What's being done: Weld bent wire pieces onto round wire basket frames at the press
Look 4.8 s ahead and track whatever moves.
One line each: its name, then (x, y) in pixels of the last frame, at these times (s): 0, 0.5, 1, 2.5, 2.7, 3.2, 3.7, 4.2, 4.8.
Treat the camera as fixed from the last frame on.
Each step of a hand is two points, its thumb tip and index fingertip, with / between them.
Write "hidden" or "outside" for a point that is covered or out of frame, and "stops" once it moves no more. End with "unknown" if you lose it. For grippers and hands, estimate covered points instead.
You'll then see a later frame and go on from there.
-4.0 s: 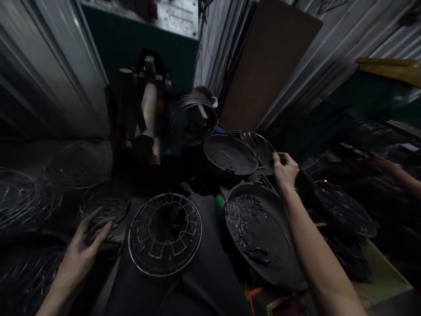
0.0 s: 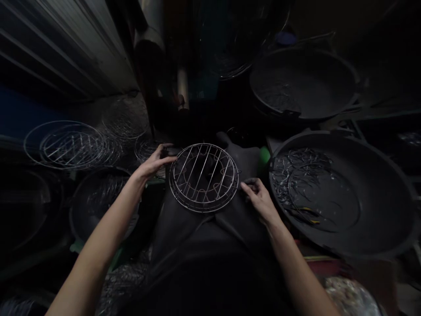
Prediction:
round wire basket frame: (204, 180) (206, 182) (206, 182) (183, 163) (187, 165) (185, 159) (184, 155) (183, 153) (183, 151)
round wire grate with parallel bars: (206, 174) (205, 175) (206, 177) (178, 156) (180, 156) (180, 152) (179, 149) stops
left hand: (177, 158)/(174, 146) (177, 154)/(174, 144) (177, 167)/(175, 146) (146, 162)/(128, 149) (144, 161)/(130, 150) (146, 159)/(132, 147) (147, 156)/(134, 144) (148, 154)/(135, 143) (146, 153)/(132, 140)
right hand: (242, 183)/(246, 183) (232, 182)/(242, 173) (228, 189)/(246, 170) (204, 134)/(209, 116) (208, 132)/(212, 119) (209, 129)/(212, 115) (207, 129)/(212, 114) (204, 128)/(210, 112) (205, 129)/(212, 110)

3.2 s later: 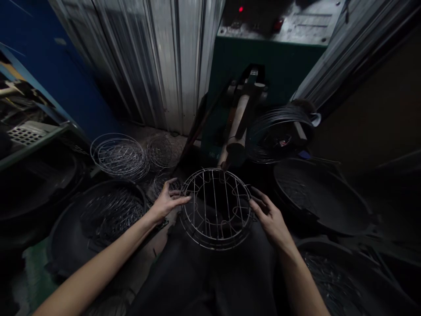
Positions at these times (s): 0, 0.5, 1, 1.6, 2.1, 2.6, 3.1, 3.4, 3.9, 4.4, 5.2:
round wire basket frame: (216, 212) (214, 207) (214, 204) (214, 203) (219, 226) (215, 223) (214, 221) (214, 215) (213, 208) (210, 206) (212, 202)
round wire grate with parallel bars: (216, 205) (215, 201) (215, 199) (215, 198) (218, 228) (214, 226) (212, 225) (213, 218) (212, 211) (209, 207) (212, 198)
left hand: (190, 197)/(176, 179) (189, 194)/(177, 177) (189, 193)/(178, 176) (188, 191)/(177, 173) (190, 218)/(178, 187) (185, 214)/(174, 186) (183, 211)/(171, 182) (183, 205)/(172, 177) (182, 200)/(172, 171) (181, 196)/(169, 168) (187, 186)/(175, 166)
right hand: (251, 199)/(251, 187) (246, 198)/(249, 186) (245, 196)/(249, 184) (245, 197)/(250, 183) (257, 239)/(268, 216) (263, 213)/(260, 200) (232, 178)/(237, 183) (232, 181)/(233, 182) (233, 172)/(231, 183) (228, 171)/(239, 178) (227, 166)/(231, 169)

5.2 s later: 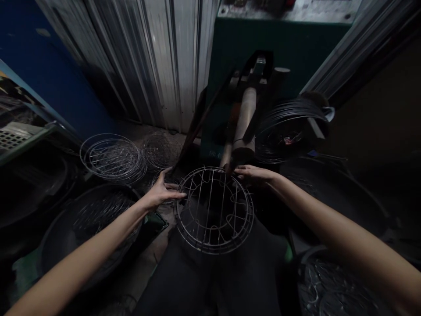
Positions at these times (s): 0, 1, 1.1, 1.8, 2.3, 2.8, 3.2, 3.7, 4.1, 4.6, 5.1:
round wire basket frame: (214, 212) (221, 213) (219, 221) (223, 241) (230, 256) (224, 267) (214, 263) (221, 264) (199, 244) (192, 238) (193, 238)
round wire grate with parallel bars: (214, 207) (219, 212) (219, 222) (220, 234) (231, 253) (226, 263) (215, 260) (219, 274) (194, 250) (188, 242) (189, 242)
left hand: (185, 195)/(172, 170) (189, 207)/(172, 178) (189, 214)/(170, 183) (190, 241)/(169, 211) (198, 268)/(168, 230) (180, 233)/(174, 197) (213, 233)/(228, 190) (212, 234)/(234, 201) (174, 223)/(178, 186) (165, 218)/(165, 185) (166, 217)/(164, 184)
right hand: (230, 170)/(235, 173) (278, 203)/(275, 204) (290, 225)/(284, 223) (278, 299)/(279, 293) (265, 284)/(277, 271) (252, 264)/(267, 244) (248, 258)/(260, 224) (238, 249)/(239, 198) (272, 242)/(268, 223) (231, 236)/(236, 219) (222, 239)/(226, 215)

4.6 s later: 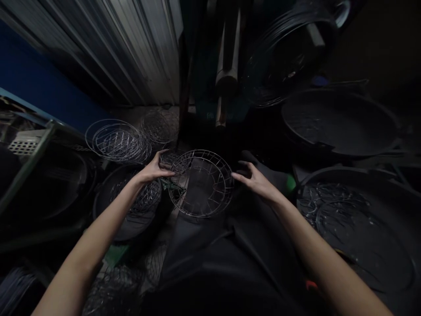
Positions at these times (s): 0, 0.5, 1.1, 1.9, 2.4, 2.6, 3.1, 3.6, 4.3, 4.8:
round wire basket frame: (201, 184) (201, 183) (213, 167) (214, 159) (214, 159) (213, 158) (214, 167) (215, 166) (212, 160) (210, 159)
round wire grate with parallel bars: (198, 188) (199, 187) (210, 162) (212, 155) (212, 154) (211, 154) (213, 165) (213, 161) (210, 152) (208, 153)
left hand: (174, 174)/(168, 151) (174, 173)/(166, 150) (182, 155)/(170, 143) (184, 148)/(173, 140) (185, 148)/(172, 139) (184, 148)/(172, 138) (186, 156)/(173, 143) (184, 153)/(171, 142) (182, 141)/(172, 133) (182, 142)/(170, 132)
right hand: (232, 173)/(237, 162) (224, 176)/(226, 160) (228, 137)/(232, 120) (229, 127)/(231, 115) (230, 129)/(231, 116) (230, 130)/(231, 117) (234, 142)/(235, 121) (233, 137)/(231, 120) (232, 131)/(231, 117) (229, 130)/(230, 115)

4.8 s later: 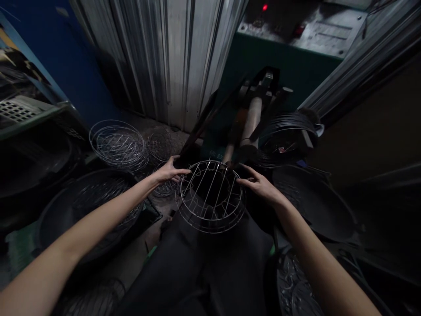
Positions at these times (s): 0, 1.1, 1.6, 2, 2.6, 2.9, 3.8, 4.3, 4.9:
round wire basket frame: (210, 197) (211, 200) (210, 199) (211, 211) (218, 279) (215, 278) hidden hidden (206, 240)
round wire grate with parallel bars: (210, 190) (211, 196) (209, 196) (209, 220) (215, 296) (211, 293) hidden hidden (206, 257)
left hand: (191, 171)/(180, 157) (192, 178)/(180, 160) (189, 178)/(179, 160) (183, 204)/(174, 165) (177, 299)/(177, 273) (174, 302)/(172, 278) unknown
right hand: (237, 179)/(238, 165) (237, 187)/(246, 166) (237, 186)/(243, 165) (239, 224)/(261, 192) (247, 294)/(302, 287) (244, 299)/(295, 285) outside outside outside/(294, 311)

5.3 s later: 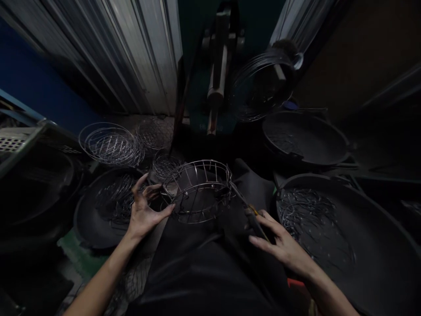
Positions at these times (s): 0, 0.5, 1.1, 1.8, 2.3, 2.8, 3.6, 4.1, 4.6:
round wire basket frame: (197, 191) (199, 192) (197, 192) (194, 187) (192, 184) (200, 171) (205, 164) stops
round wire grate with parallel bars: (201, 203) (201, 204) (199, 205) (193, 196) (189, 191) (197, 175) (203, 164) (203, 159) (203, 158)
yellow-handled pliers: (250, 211) (243, 213) (241, 209) (276, 208) hidden hidden hidden hidden hidden
right hand: (248, 236)/(242, 217) (248, 234)/(236, 216) (247, 237)/(236, 218) (277, 218)/(266, 208) (301, 192)/(291, 190) (222, 133)/(218, 142) (214, 130)/(221, 142) stops

